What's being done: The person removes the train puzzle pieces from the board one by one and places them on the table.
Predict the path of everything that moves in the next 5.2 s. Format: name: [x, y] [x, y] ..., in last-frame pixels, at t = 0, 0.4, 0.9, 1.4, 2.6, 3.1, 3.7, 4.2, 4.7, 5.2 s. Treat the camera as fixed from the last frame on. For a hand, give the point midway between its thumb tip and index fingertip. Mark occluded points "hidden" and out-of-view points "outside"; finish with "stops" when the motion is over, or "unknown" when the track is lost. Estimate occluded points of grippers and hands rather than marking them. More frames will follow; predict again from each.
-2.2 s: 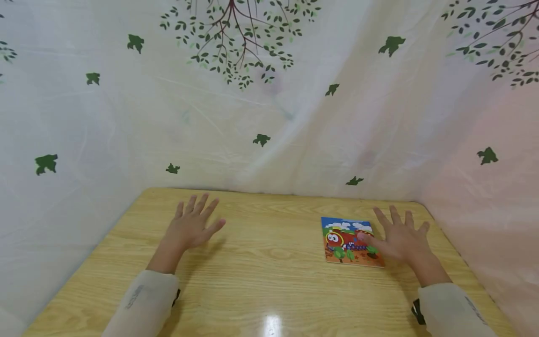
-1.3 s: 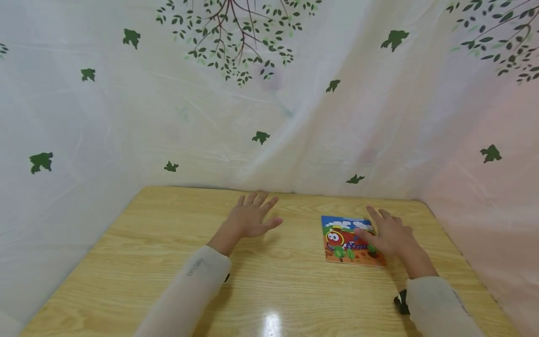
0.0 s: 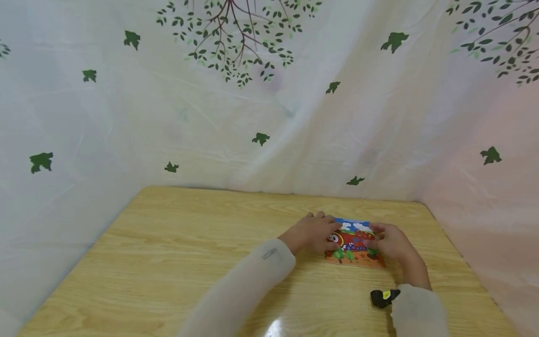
corner puzzle piece with sky, cloud and green patch: [332, 225] [332, 225] [332, 225] [332, 225] [332, 225] [332, 225] [335, 224] [335, 224] [330, 221] [308, 214]
left hand: [342, 236] [338, 229] [336, 229] [335, 227] [335, 227] [335, 226] [336, 227] [335, 221] [327, 215] [305, 208]
right hand: [367, 233] [367, 234] [368, 234] [367, 234] [355, 234] stops

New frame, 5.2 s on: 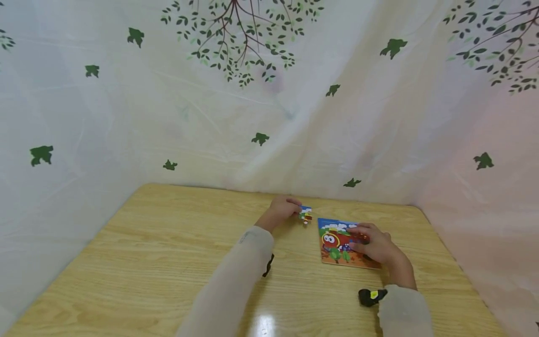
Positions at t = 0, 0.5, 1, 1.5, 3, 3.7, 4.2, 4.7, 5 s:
corner puzzle piece with sky, cloud and green patch: [306, 213] [280, 208] [252, 206] [225, 204] [213, 215] stops
left hand: [303, 208] [278, 201] [250, 198] [223, 196] [211, 207] [242, 201] [277, 205] [307, 216] [322, 222]

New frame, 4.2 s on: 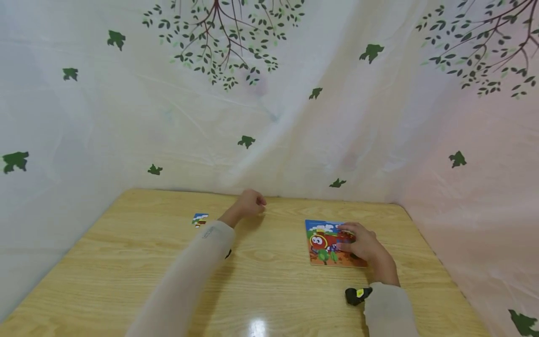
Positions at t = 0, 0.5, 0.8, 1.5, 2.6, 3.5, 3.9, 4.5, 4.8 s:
edge puzzle piece with cloud and blue tab: [331, 227] [331, 227] [331, 227] [331, 227] [330, 227] [330, 227] [324, 225] [309, 219] [300, 217]
left hand: [264, 207] [294, 217] [309, 223] [323, 233] [325, 231] [324, 228] [318, 225] [303, 219] [295, 217]

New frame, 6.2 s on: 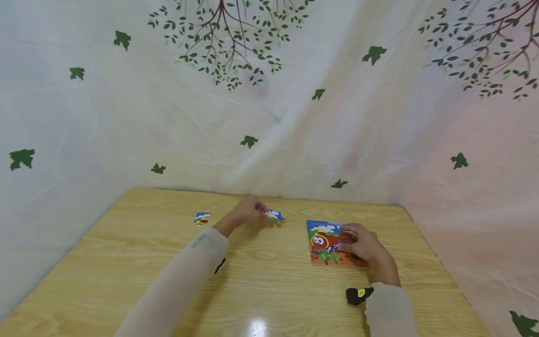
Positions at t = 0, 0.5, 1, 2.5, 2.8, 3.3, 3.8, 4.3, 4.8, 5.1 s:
edge puzzle piece with cloud and blue tab: [275, 216] [263, 215] [247, 214] [227, 218] stops
left hand: [269, 216] [257, 214] [240, 213] [218, 219] [221, 212] [252, 210] [284, 213] [315, 224] [332, 233] [337, 235]

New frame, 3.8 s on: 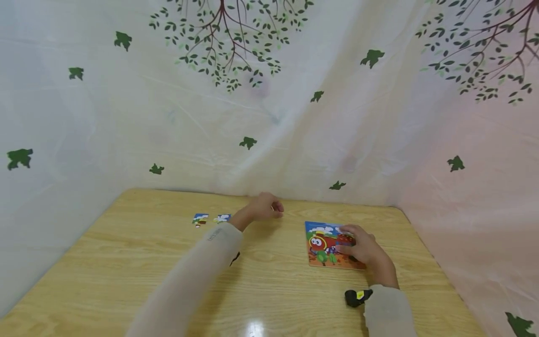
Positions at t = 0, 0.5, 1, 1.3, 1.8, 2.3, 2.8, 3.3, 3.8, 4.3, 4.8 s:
left hand: [283, 214] [313, 225] [330, 234] [335, 237] [339, 237] [341, 239] stops

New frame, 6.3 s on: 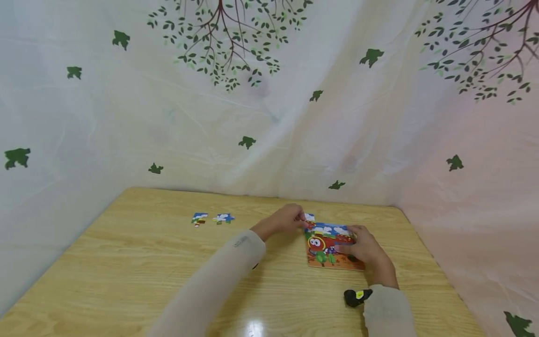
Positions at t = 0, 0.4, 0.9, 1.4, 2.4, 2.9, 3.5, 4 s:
corner puzzle piece with cloud and red patch: [309, 220] [289, 217] [268, 216] [251, 217] [246, 217] stops
left hand: [306, 223] [286, 220] [265, 220] [248, 220] [242, 220] [246, 215] [277, 222] [300, 230]

